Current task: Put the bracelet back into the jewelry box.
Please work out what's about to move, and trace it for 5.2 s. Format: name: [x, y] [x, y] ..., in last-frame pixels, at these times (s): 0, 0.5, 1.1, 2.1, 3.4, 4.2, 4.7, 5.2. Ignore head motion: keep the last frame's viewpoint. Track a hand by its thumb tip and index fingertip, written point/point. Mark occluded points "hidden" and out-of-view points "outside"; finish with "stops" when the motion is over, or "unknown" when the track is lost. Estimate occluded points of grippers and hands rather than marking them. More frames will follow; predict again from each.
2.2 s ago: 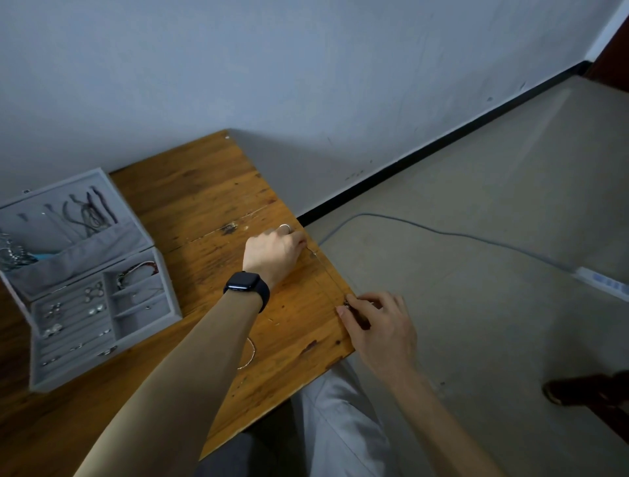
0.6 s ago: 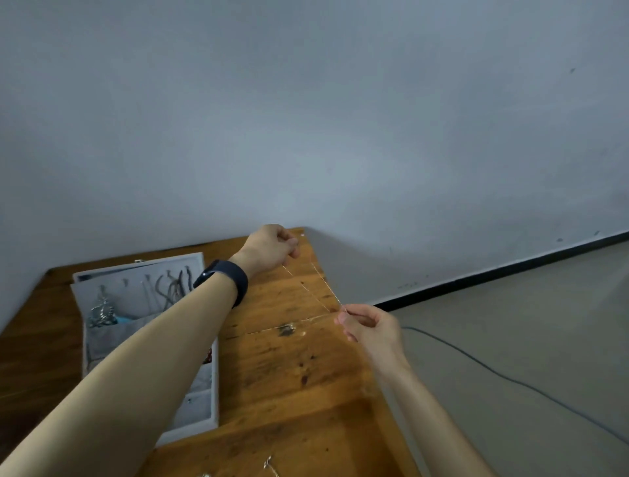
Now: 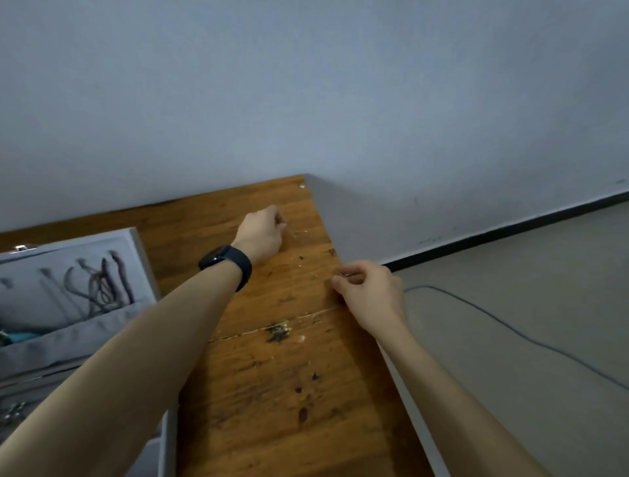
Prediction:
silver open bangle bracelet: outside outside outside outside outside [342, 414] [341, 288] [336, 310]
small stud earring: hidden hidden hidden hidden outside [272, 470] [279, 380] [294, 378]
left hand: [281, 220]/[281, 223] [291, 212]/[291, 216] [289, 227]/[285, 218] outside outside [266, 471]/[275, 454] [276, 376]/[281, 367] [289, 373]/[294, 367]
right hand: [334, 270]/[339, 267] [336, 274]/[339, 263] [334, 298]/[336, 269] outside outside [339, 431]/[333, 433] [344, 295]/[344, 294] [337, 342]/[340, 322]

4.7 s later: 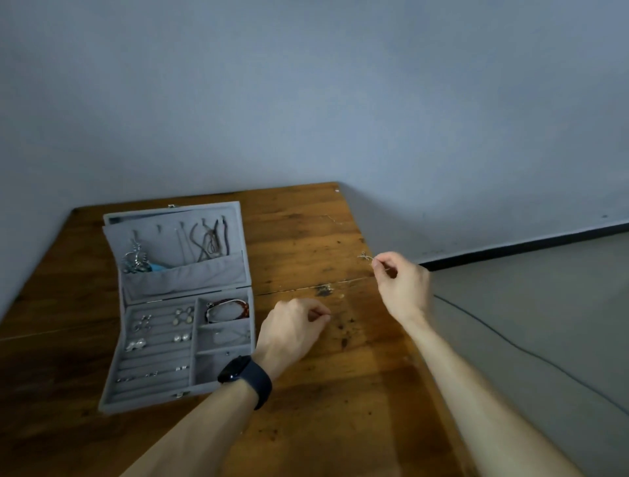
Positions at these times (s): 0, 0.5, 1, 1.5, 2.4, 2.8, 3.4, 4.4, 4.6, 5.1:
silver open bangle bracelet: [371, 262] [366, 279] stops
small stud earring: [329, 316] [340, 315] [388, 319] stops
small stud earring: outside outside outside outside outside outside outside [405, 327] [402, 326] [399, 327]
left hand: [327, 312]/[329, 308] [337, 311]/[339, 309] [386, 314]/[389, 314] [384, 316]/[392, 313] [289, 386]/[299, 362] [225, 446]/[229, 413] [236, 434]/[233, 421] [378, 312]/[376, 309] stops
right hand: [377, 262]/[376, 263] [368, 297]/[370, 285] [403, 342]/[409, 332] [402, 341]/[409, 335] [358, 387]/[362, 362] [325, 423]/[327, 394] [327, 429]/[329, 400] [416, 374]/[420, 363] [415, 373]/[423, 361] [414, 377]/[428, 347]

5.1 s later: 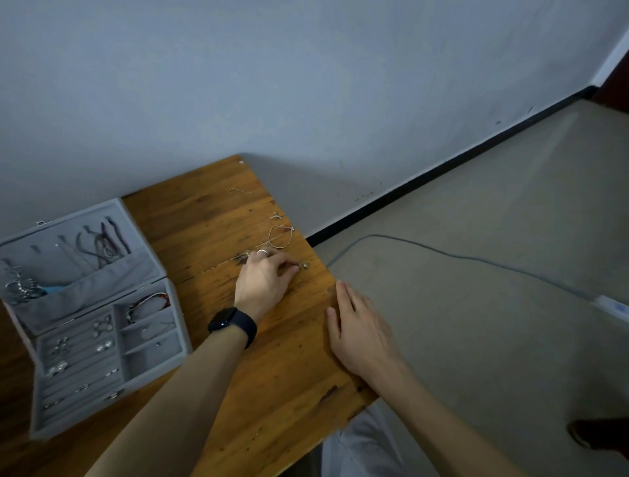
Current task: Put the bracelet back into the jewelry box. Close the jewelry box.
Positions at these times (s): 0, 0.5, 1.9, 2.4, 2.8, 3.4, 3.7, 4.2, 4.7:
gray jewelry box: [96, 315] [96, 315] [96, 315] [96, 315] [86, 318] [94, 357] [100, 354] [103, 352] [105, 352]
small stud earring: [300, 265] [301, 266] [287, 275] stops
left hand: [296, 264]/[296, 260] [297, 264]/[296, 259] [81, 414]/[10, 395] [80, 413]/[10, 391] [77, 414]/[7, 394] outside/[14, 408] outside/[12, 411] [20, 425]/[14, 409] [18, 425]/[14, 408]
right hand: [329, 303]/[341, 274] [325, 311]/[338, 280] [91, 249]/[132, 235] [80, 201]/[125, 212] [82, 216]/[106, 224] [143, 344]/[166, 306] [162, 358]/[179, 324] [120, 366]/[181, 320] [108, 403]/[180, 322]

